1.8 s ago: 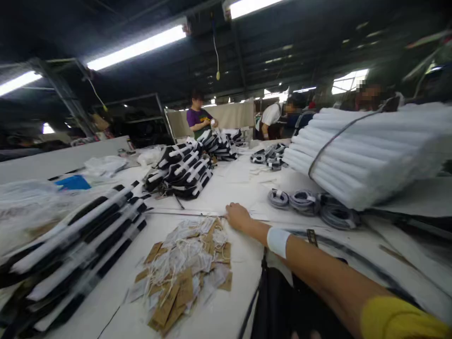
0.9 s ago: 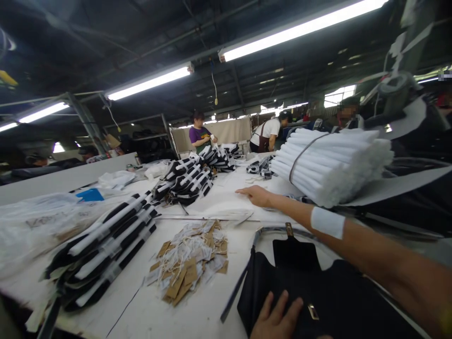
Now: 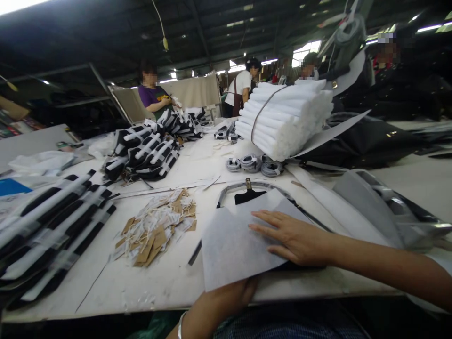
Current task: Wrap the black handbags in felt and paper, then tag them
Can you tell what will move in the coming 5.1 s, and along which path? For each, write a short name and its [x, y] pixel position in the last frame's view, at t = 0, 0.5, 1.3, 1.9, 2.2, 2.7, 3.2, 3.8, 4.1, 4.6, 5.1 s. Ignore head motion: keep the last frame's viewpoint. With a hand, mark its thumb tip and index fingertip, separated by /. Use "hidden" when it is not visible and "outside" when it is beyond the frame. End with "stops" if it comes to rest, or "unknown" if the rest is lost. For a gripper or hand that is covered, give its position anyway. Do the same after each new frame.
thin white felt sheet: [251, 240] [254, 238] [260, 232] [258, 235] [258, 234] [260, 235] [261, 237] [260, 224] [259, 221] [261, 234] [263, 233]
left hand: [256, 278]/[262, 250] [257, 280]/[264, 257] [256, 242]/[257, 221] [257, 246]/[258, 225] [257, 246]/[258, 224] [259, 245]/[264, 231] [256, 252]/[262, 226] [244, 227]/[244, 213] [246, 212]/[243, 208] [245, 208]/[245, 208] [247, 210]/[254, 213]
right hand: [268, 251]/[250, 230] [273, 255]/[253, 239] [277, 247]/[261, 230] [278, 247]/[261, 238] [279, 249]/[261, 243] [280, 250]/[262, 231] [280, 252]/[265, 229] [286, 220]/[272, 210] [276, 210]/[267, 201] [276, 211]/[267, 209] [272, 208]/[265, 210]

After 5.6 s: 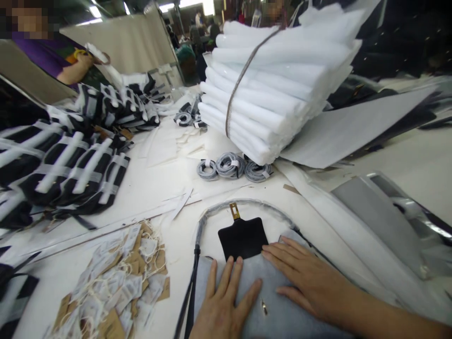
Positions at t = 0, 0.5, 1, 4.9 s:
black handbag: [258, 287] [262, 289] [257, 299] hidden
left hand: outside/[262, 278] outside/[263, 287] outside/[262, 291] unknown
right hand: [280, 286]/[263, 256] [237, 222]/[230, 212] [279, 313]/[262, 317] [208, 259]/[195, 243]

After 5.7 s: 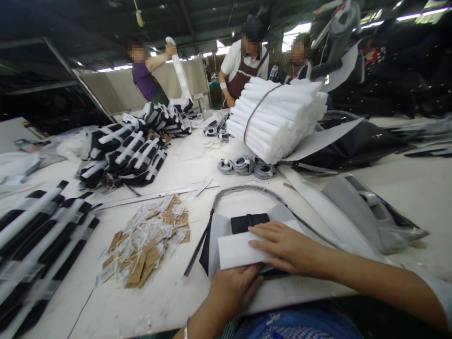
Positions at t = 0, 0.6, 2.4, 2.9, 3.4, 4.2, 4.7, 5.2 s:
thin white felt sheet: [222, 232] [222, 232] [222, 232] [229, 236] [229, 238] [229, 237] [226, 234] [223, 231]
white rectangular foam pad: [256, 247] [259, 250] [265, 245] [268, 241] [266, 241] [270, 248] [260, 245] [252, 242]
white foam tube: hidden hidden [333, 122] [291, 281] [292, 272] hidden hidden [314, 248]
left hand: [260, 280]/[264, 265] [254, 286]/[264, 277] unknown
right hand: [267, 260]/[251, 243] [268, 266]/[253, 253] [361, 118]/[356, 128] [349, 282]/[337, 274] [321, 278]/[306, 271] unknown

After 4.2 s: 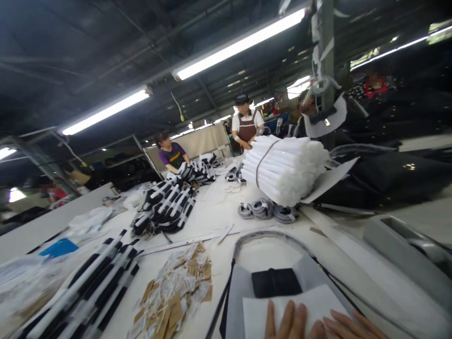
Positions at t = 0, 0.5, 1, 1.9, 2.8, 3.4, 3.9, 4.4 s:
black handbag: [281, 301] [278, 300] [275, 298] [273, 288] [269, 284] [267, 281] [264, 282] [269, 288]
thin white felt sheet: [242, 292] [240, 289] [239, 286] [243, 279] [239, 276] [237, 273] [236, 278] [228, 281]
white rectangular foam pad: [293, 315] [283, 310] [274, 305] [262, 291] [260, 285] [256, 281] [258, 283] [265, 289]
white foam tube: hidden hidden [356, 325] [317, 297] [312, 289] [307, 283] [310, 285] [330, 304]

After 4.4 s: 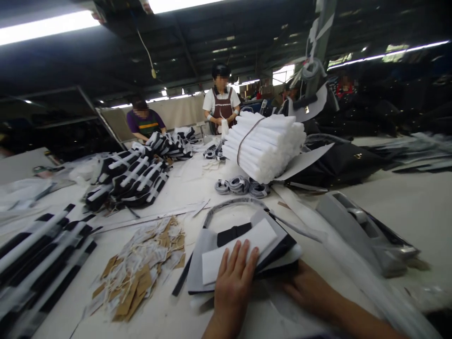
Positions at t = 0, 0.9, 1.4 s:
black handbag: [242, 250] [240, 254] [234, 257]
white rectangular foam pad: [239, 250] [243, 261] [237, 264]
left hand: [245, 267]/[256, 251] [254, 280]/[262, 267] [248, 285]/[257, 271]
right hand: [275, 285]/[267, 270] [244, 217]/[245, 211] [246, 216]/[248, 215]

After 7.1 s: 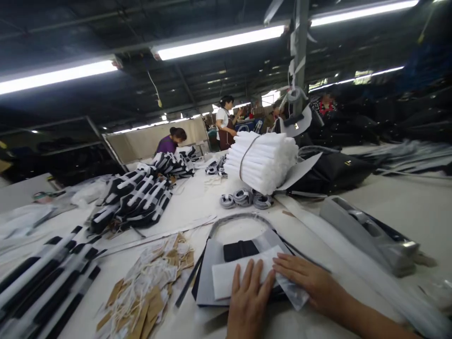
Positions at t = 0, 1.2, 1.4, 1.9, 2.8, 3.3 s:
translucent white paper strip: [288, 279] [286, 276] [289, 279] [284, 271] [280, 267] [279, 266]
left hand: [271, 294]/[275, 274] [269, 296]/[282, 280] [266, 297]/[283, 281] [255, 303]/[281, 277] stops
right hand: [303, 287]/[274, 269] [258, 245]/[263, 249] [260, 244]/[262, 247] [319, 313]/[316, 295] outside/[327, 303] [341, 338]/[324, 330]

